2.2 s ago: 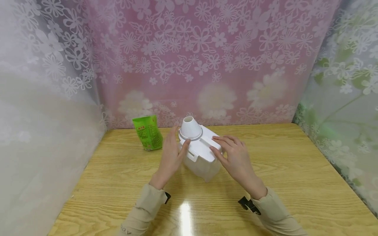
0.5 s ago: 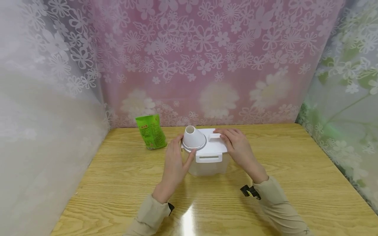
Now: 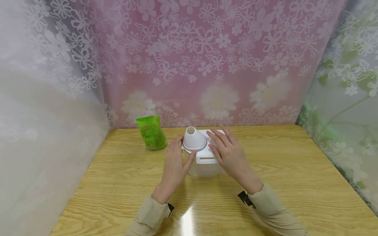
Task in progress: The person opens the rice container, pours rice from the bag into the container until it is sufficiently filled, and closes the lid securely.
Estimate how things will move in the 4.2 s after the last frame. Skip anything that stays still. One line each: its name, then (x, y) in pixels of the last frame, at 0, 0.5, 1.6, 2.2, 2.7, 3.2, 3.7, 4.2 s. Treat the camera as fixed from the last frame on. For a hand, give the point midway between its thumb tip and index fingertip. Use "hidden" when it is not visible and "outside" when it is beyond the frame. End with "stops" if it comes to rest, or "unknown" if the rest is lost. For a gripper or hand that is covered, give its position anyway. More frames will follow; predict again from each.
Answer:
left hand: (194, 143) (191, 142) (186, 140) (185, 144) (184, 142) (184, 137) (191, 134) (197, 139)

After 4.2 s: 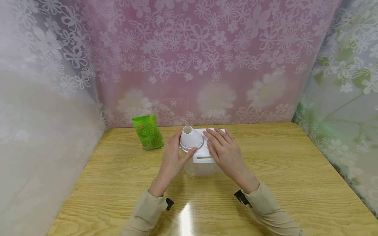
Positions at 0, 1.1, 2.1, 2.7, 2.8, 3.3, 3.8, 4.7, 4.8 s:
right hand: (209, 138) (231, 130) (232, 140) (231, 139) (231, 139) (231, 132) (228, 132) (212, 136) (212, 136)

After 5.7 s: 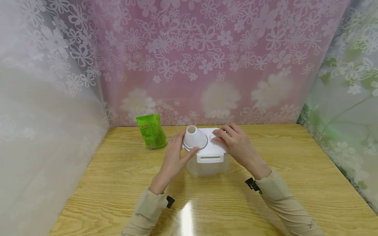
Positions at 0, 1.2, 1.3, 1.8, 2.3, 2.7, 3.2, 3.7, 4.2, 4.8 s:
white lid with cone-shaped cup: (207, 142) (238, 131) (241, 131) (256, 135) (260, 142) (259, 145) (260, 151) (260, 154) stops
right hand: (217, 136) (253, 128) (257, 128) (272, 133) (274, 140) (274, 144) (275, 149) (272, 153) (271, 155) (267, 145)

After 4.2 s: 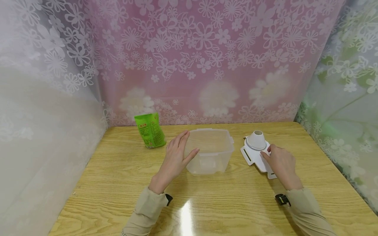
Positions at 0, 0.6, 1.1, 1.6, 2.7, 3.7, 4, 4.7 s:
white lid with cone-shaped cup: (258, 153) (265, 155) stops
right hand: (269, 153) (265, 143) (241, 140) (229, 141) (224, 140) stops

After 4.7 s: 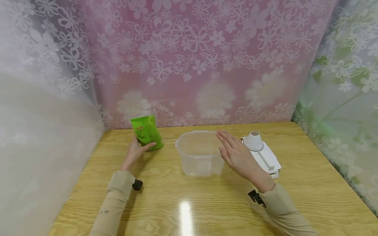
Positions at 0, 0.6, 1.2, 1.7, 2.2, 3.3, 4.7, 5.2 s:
green rice bag: (147, 133) (148, 135) (149, 140) (152, 145) (153, 149) (155, 158) (156, 155) (151, 150)
left hand: (154, 137) (157, 142) (158, 148) (160, 153) (161, 158) (164, 166) (166, 164) (162, 158)

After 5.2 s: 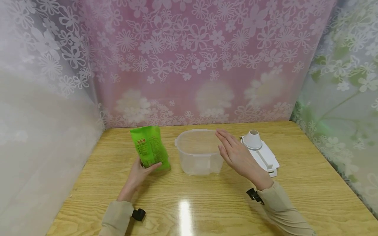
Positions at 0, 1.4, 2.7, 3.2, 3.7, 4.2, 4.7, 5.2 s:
green rice bag: (151, 148) (159, 140) (170, 142) (172, 142) stops
left hand: (162, 157) (161, 148) (164, 145) (165, 142) (167, 140) (168, 138) stops

